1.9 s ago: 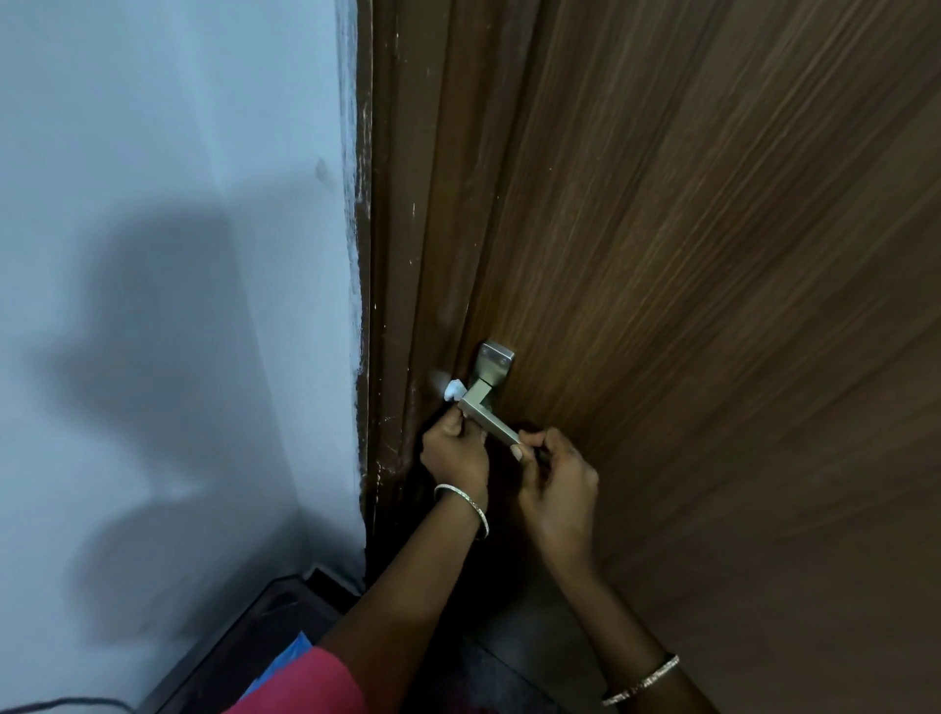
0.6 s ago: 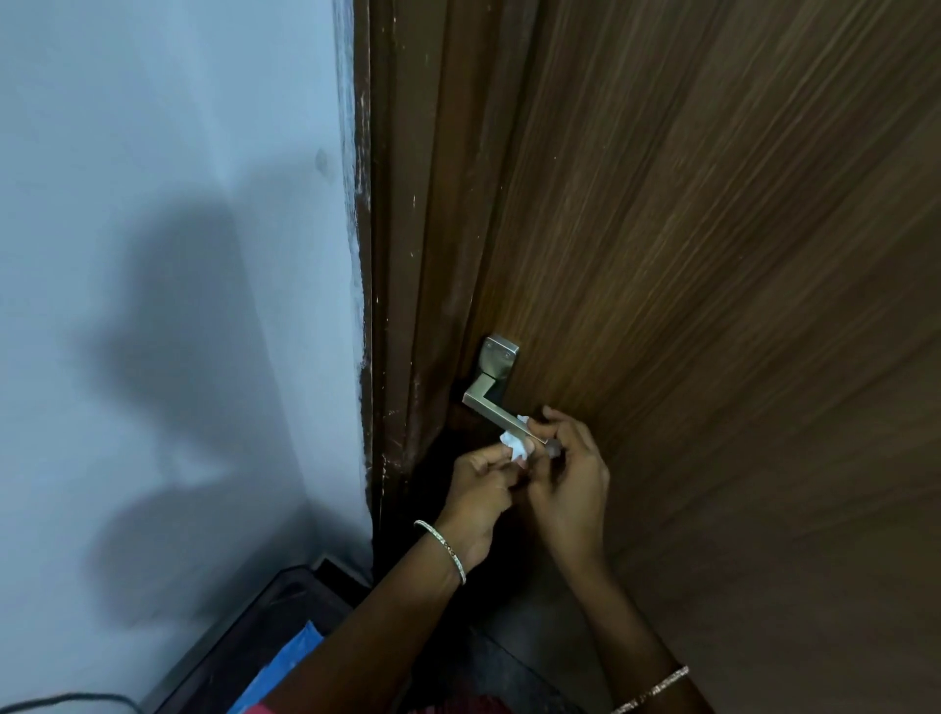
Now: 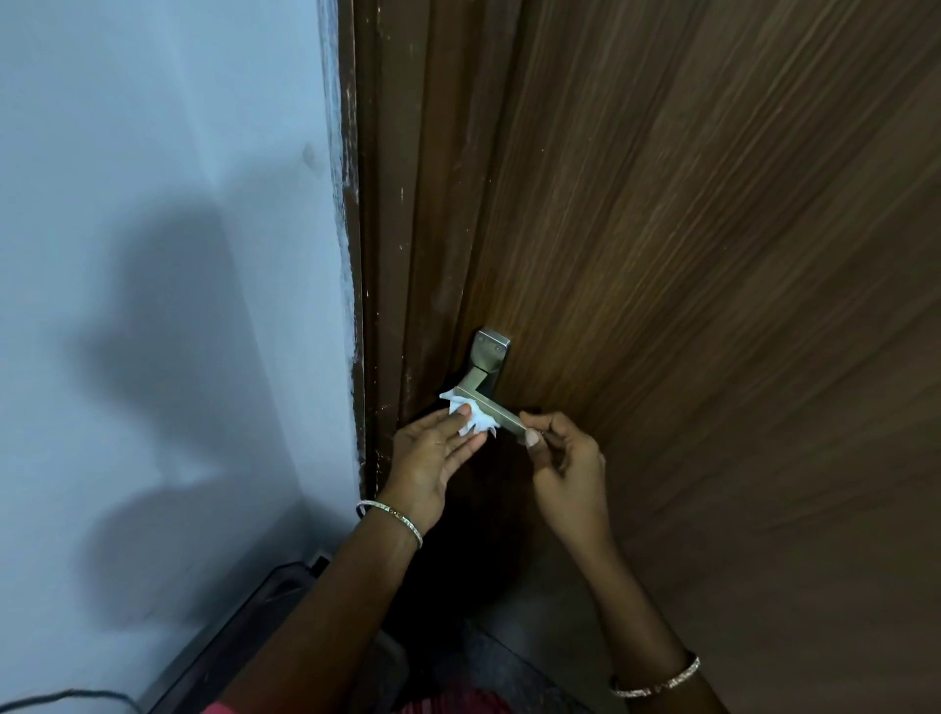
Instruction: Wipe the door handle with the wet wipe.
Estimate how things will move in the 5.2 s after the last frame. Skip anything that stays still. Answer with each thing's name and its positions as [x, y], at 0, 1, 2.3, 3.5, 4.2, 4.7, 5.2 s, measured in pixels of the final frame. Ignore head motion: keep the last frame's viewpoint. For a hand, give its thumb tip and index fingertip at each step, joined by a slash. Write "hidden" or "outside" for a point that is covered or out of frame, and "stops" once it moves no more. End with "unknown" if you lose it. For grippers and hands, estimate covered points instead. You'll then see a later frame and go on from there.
white wet wipe: [472, 414] [530, 436] [517, 427] [481, 425] [457, 402] [476, 406] [496, 410]
left hand: [472, 413]/[473, 410] [521, 432]/[526, 441] [471, 379]/[476, 389] [432, 385]/[444, 404] [484, 424]/[504, 373] stops
right hand: [531, 434]/[518, 417] [509, 446]/[507, 418] [526, 444]/[529, 419] [494, 429]/[503, 418] [480, 417]/[475, 411] unknown

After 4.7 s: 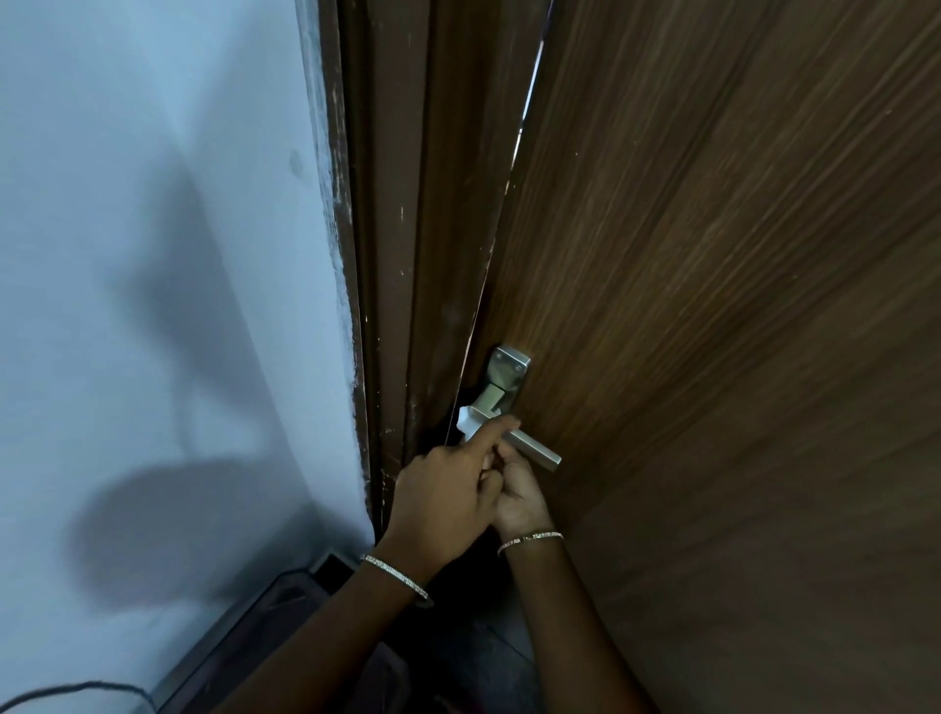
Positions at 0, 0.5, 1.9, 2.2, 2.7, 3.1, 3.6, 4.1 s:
white wet wipe: [488, 429] [510, 434] [469, 402] [464, 415] [492, 431] [451, 425] [501, 444] [481, 422]
left hand: [499, 466]/[524, 406] [497, 466]/[523, 402] [449, 448]/[453, 406] [460, 434]/[460, 387] [476, 431]/[469, 409] [436, 444]/[453, 428] [452, 446]/[467, 432] [442, 452]/[457, 440]

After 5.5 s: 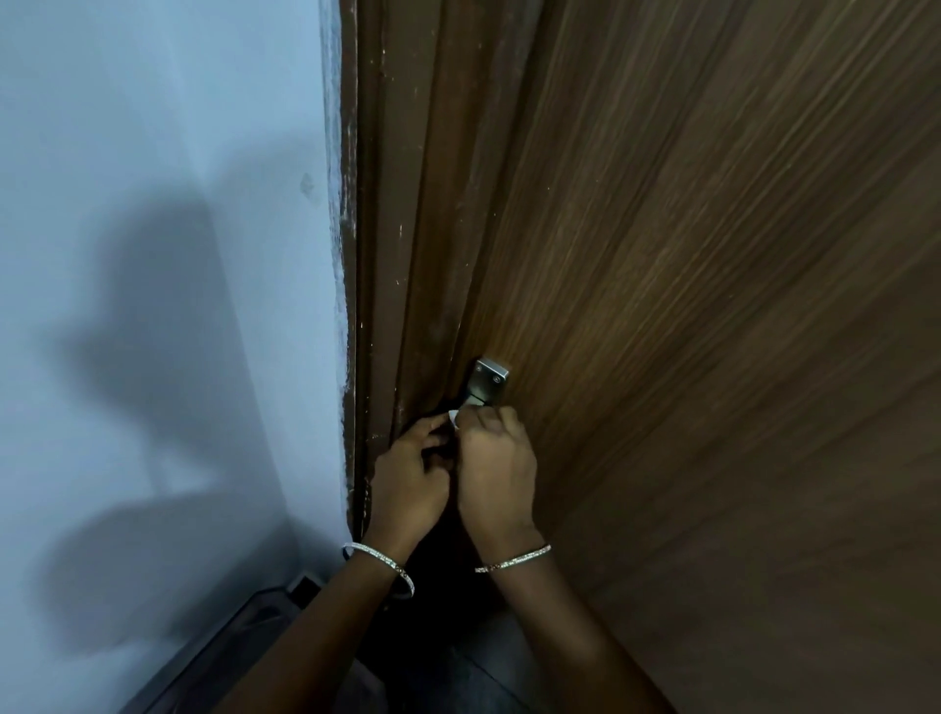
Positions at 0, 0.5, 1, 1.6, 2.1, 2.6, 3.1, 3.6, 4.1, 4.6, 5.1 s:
white wet wipe: [454, 418] [511, 460] [457, 437] [471, 396] [467, 398] [456, 428] [472, 456] [514, 482] [540, 482] [505, 447] [489, 437]
left hand: [438, 461]/[451, 412] [448, 448]/[450, 426] [480, 442]/[476, 414] [459, 391]/[460, 399] [460, 395]/[459, 409] [453, 422]/[483, 429] [467, 461]/[483, 468] [512, 484]/[527, 490] [490, 450]/[480, 442] [445, 451]/[459, 425] [450, 445]/[460, 426]
right hand: [464, 439]/[457, 427] [529, 482]/[517, 457] [483, 432]/[487, 418] [514, 461]/[509, 440] [515, 466]/[509, 443] [516, 465]/[513, 444] [518, 464]/[512, 442] [524, 463]/[509, 450] [539, 480]/[548, 462] [529, 497]/[499, 427] [517, 491]/[483, 416]

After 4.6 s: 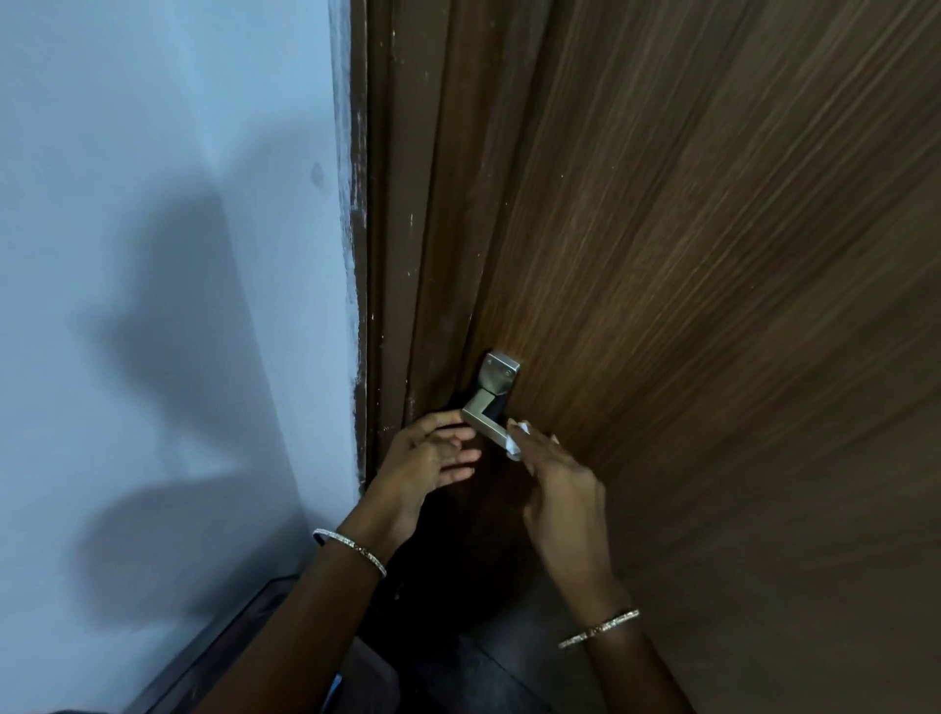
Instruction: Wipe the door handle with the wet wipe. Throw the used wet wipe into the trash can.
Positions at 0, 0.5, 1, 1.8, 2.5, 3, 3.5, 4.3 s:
white wet wipe: [516, 440] [500, 429] [533, 456] [505, 437] [479, 434] [527, 450] [498, 413] outside
left hand: [455, 443]/[470, 417] [461, 437]/[471, 418] [456, 444]/[463, 420] [441, 444]/[452, 423] [440, 435]/[451, 420] [441, 430]/[453, 416] [450, 435]/[464, 422] outside/[340, 713]
right hand: [540, 490]/[510, 420] [528, 484]/[494, 409] [540, 468]/[520, 427] [501, 481]/[488, 465] [479, 438]/[469, 425] [537, 457]/[545, 440] [512, 414]/[501, 399] outside/[404, 691]

